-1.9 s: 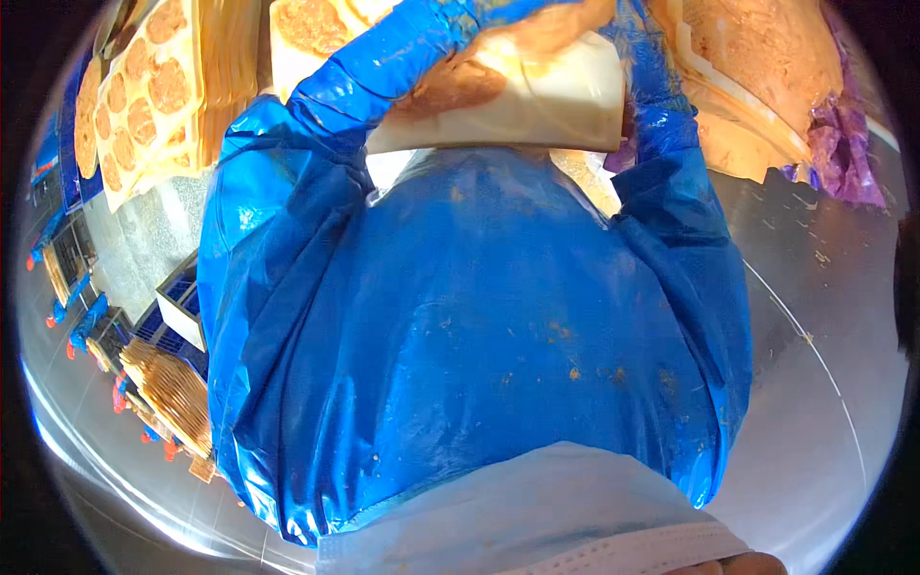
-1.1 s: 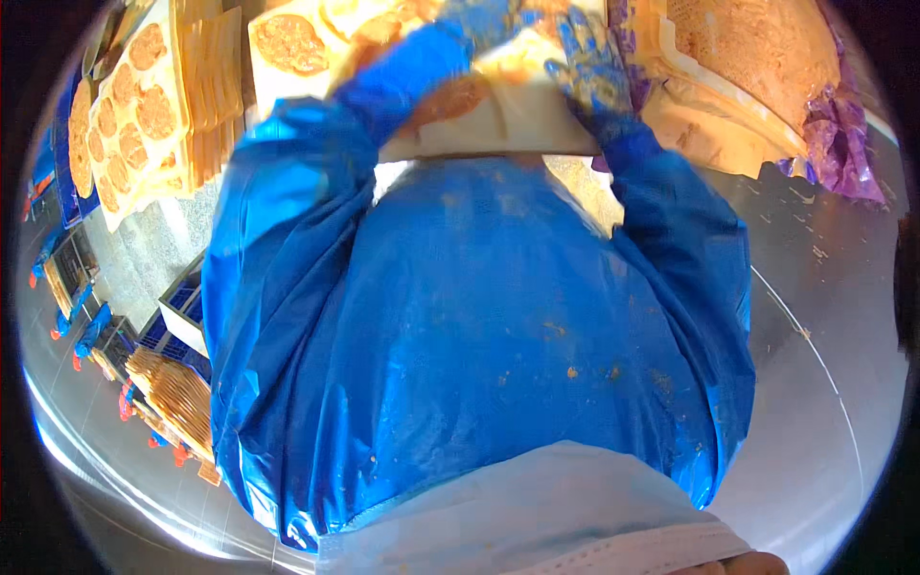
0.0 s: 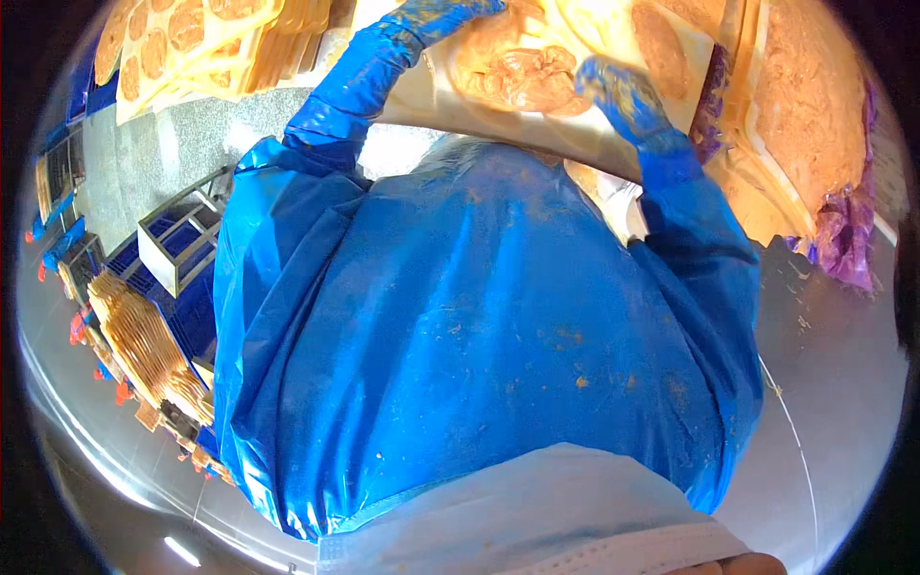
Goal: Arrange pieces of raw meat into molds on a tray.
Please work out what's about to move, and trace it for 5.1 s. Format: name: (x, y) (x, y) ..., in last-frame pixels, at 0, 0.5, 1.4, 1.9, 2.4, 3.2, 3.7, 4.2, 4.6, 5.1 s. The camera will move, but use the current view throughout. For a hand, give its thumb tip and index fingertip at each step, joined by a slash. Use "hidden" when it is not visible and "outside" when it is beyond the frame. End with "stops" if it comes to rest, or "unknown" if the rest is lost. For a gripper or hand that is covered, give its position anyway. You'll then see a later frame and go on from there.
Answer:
raw meat piece: hidden hidden hidden (540, 82) (530, 29) (522, 10) (512, 5) (513, 14) (523, 15) hidden
left hand: (495, 10)/(489, 0) outside (549, 32)/(579, 7) (508, 80)/(505, 53) outside (481, 14)/outside outside outside (514, 6)/outside (556, 37)/outside
right hand: (581, 80)/(578, 73) (647, 71)/(647, 59) (613, 99)/(618, 81) (588, 50)/(588, 25) (563, 10)/outside outside (546, 10)/outside (536, 29)/(522, 7) (614, 71)/(604, 55) (623, 99)/(611, 83)

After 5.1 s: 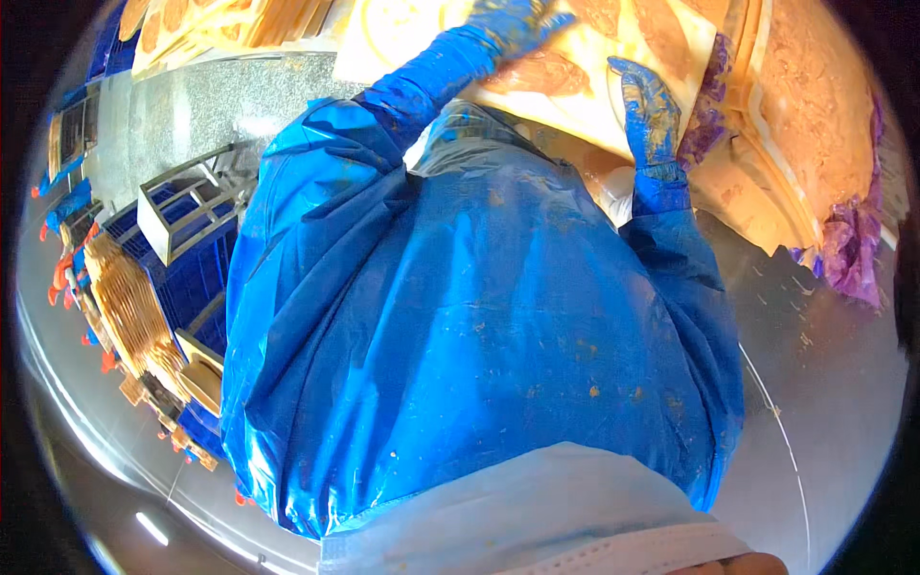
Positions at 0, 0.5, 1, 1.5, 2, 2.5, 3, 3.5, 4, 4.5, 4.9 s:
raw meat piece: hidden (515, 69) (518, 68) (525, 33) (634, 94) (630, 104) (624, 111) (635, 99) stops
raw meat piece: hidden hidden hidden (516, 67) (516, 67) (516, 67) (516, 67) (491, 64) (566, 90) (561, 82) (573, 88)
left hand: (556, 16)/outside (479, 47)/(487, 25) (511, 59)/(503, 41) (499, 35)/(503, 30) (610, 96)/(620, 80) (589, 75)/(617, 66) (607, 118)/(632, 78) (478, 48)/(466, 27) (544, 108)/(545, 94) (541, 86)/(565, 55) (540, 60)/(539, 8)
right hand: (621, 74)/(610, 60) (558, 71)/(560, 62) (533, 75)/(533, 52) (559, 40)/(548, 20) (667, 50)/(674, 38) (663, 139)/(656, 128) (615, 127)/(639, 84) (517, 86)/(516, 71) (605, 46)/(607, 21) (544, 124)/(552, 78) (582, 136)/(610, 86)

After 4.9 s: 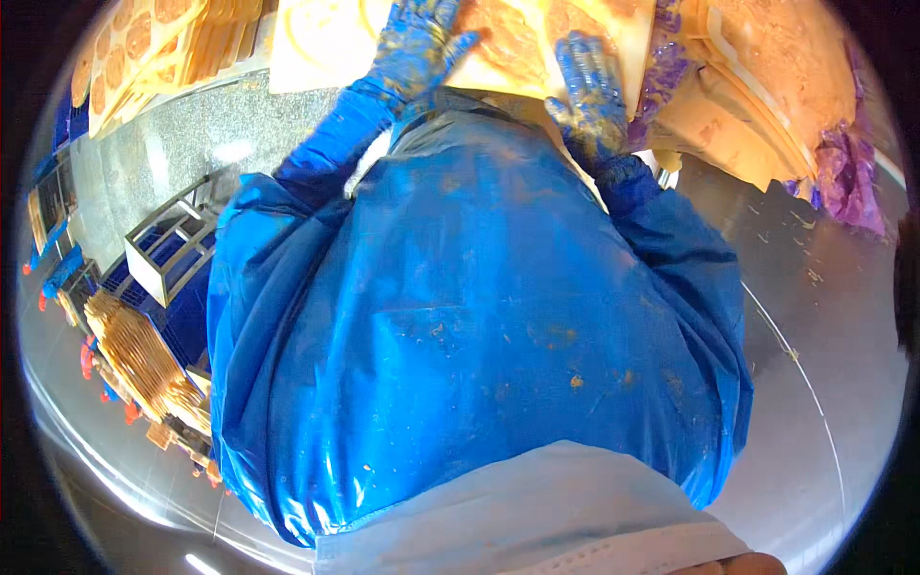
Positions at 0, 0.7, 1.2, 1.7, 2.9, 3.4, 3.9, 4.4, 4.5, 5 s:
raw meat piece: hidden hidden hidden hidden hidden outside (367, 26) (350, 29) (373, 15) (402, 36)
left hand: (475, 30)/outside (517, 67)/(533, 15) (504, 62)/(523, 17) (501, 67)/(520, 22) (510, 55)/(531, 17) outside (360, 36)/(356, 22) (349, 36)/(341, 24) (358, 42)/(354, 28) (387, 23)/(402, 5)
right hand: (536, 99)/(555, 42) (749, 14)/(756, 8) (745, 33)/(767, 16) outside/(780, 8) (799, 45)/(804, 33) outside (421, 15)/(420, 4) (401, 13)/outside outside (464, 20)/(465, 7)

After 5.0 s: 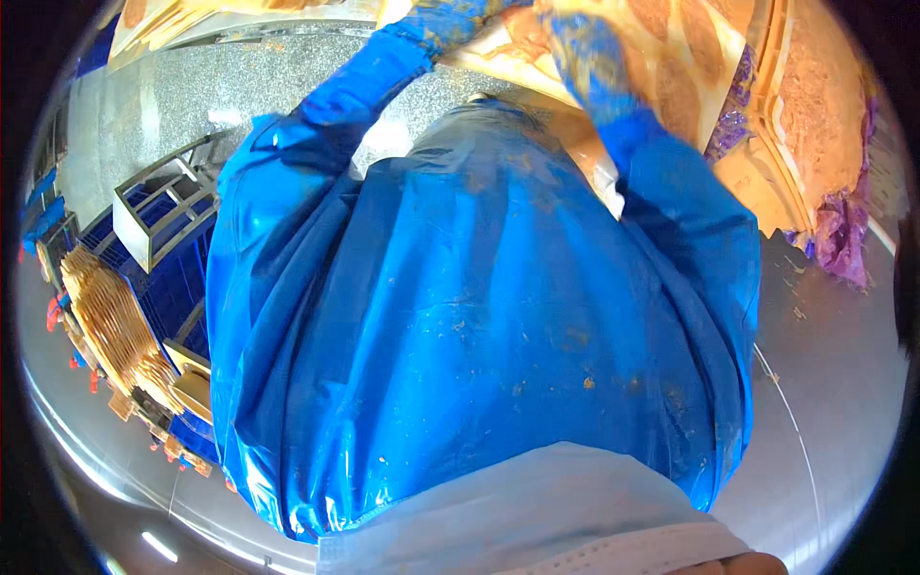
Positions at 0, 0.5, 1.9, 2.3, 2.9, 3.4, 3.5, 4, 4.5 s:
raw meat piece: (529, 32) (554, 43) hidden hidden hidden (543, 36) stops
raw meat piece: hidden hidden hidden hidden hidden (803, 132) (775, 105) (681, 52) (464, 14)
left hand: (504, 11)/outside (531, 24)/outside (559, 64)/(568, 15) (548, 40)/outside (555, 30)/outside (451, 16)/outside (397, 55)/(400, 25) (364, 45)/(371, 17) (444, 47)/(459, 24)
right hand: (567, 32)/(569, 19) (556, 84)/(564, 62) (686, 52)/(680, 23) (791, 89)/(798, 84) (818, 146)/(816, 139) (789, 129)/(795, 120) (763, 104)/(769, 95) outside outside

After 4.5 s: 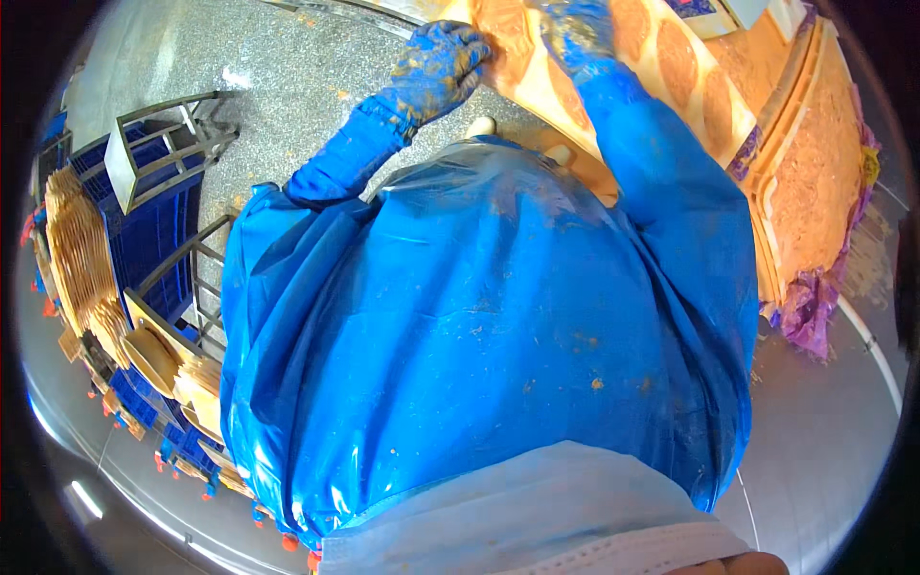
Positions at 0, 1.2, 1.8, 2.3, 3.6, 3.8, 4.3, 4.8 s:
white plastic mold tray: (597, 50) (584, 66) (577, 49) (593, 64) outside hidden hidden hidden
raw meat piece: (505, 40) (474, 26) (474, 26) (474, 26) hidden hidden hidden hidden
left hand: (475, 67)/(495, 48) (542, 76)/(543, 22) (509, 35)/outside (391, 2)/outside unknown
right hand: (533, 2)/outside (731, 95)/(739, 87) (725, 72)/(732, 64) (713, 159)/(703, 140) outside unknown

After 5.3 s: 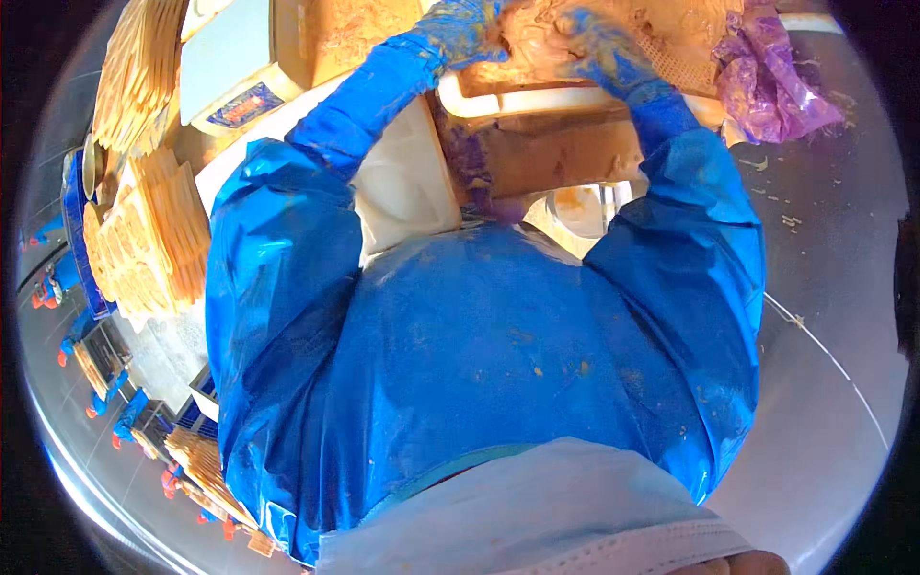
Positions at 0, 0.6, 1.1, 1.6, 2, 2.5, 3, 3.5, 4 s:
heap of raw meat: (540, 39) (535, 36) (313, 163) stops
raw meat piece: hidden hidden hidden (332, 174) (260, 193) (268, 179) hidden hidden hidden
left hand: (502, 52)/outside (520, 40)/outside (290, 175)/(282, 137) (315, 191)/(310, 172) (232, 222)/(240, 206) (232, 192)/(228, 173) (241, 203)/(235, 181) (257, 168)/(221, 154) (237, 215)/(213, 202)
right hand: (558, 71)/(562, 13) (547, 20)/outside (403, 102)/(395, 75) (360, 173)/(363, 154) (281, 161)/(276, 150) (268, 172)/(263, 161) (270, 220)/(248, 200) (342, 115)/(338, 97) (331, 121)/(330, 125)

